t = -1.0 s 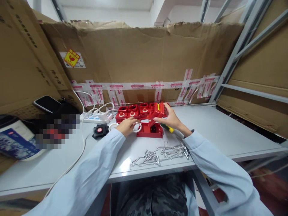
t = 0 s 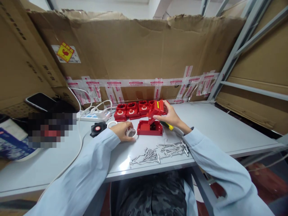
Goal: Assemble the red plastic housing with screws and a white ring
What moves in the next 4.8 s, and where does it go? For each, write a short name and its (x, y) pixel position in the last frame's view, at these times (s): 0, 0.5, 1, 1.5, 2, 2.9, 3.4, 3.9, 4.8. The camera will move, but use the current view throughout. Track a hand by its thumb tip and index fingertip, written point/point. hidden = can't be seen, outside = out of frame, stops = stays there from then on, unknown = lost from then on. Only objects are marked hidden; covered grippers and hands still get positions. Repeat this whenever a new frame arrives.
red plastic housing with yellow label: (157, 110) (154, 112) (153, 117) stops
white plastic ring: (131, 133) (143, 113) (144, 118) stops
left hand: (134, 139)/(132, 130) (146, 121)/(143, 106) (147, 125)/(146, 109) (148, 126)/(146, 110) (147, 128)/(148, 111) (146, 127)/(146, 111) (144, 123)/(145, 111) (146, 128)/(147, 112) (145, 125)/(145, 111)
right hand: (154, 117)/(157, 105) (152, 124)/(155, 104) (150, 131)/(152, 106) stops

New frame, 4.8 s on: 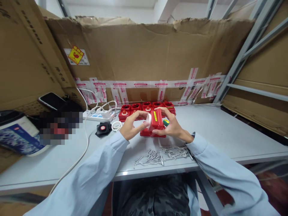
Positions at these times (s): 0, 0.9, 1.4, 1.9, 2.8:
red plastic housing with yellow label: (156, 120) (157, 125) (167, 133) (158, 128) hidden
white plastic ring: (149, 121) (150, 124) (156, 130) (150, 122) (153, 124)
left hand: (149, 126)/(150, 112) (151, 130)/(151, 116) (152, 134)/(161, 126) (152, 131)/(153, 114) (154, 132)/(157, 115)
right hand: (154, 133)/(156, 110) (155, 131)/(154, 113) (160, 114)/(153, 127) (157, 118)/(150, 118) unknown

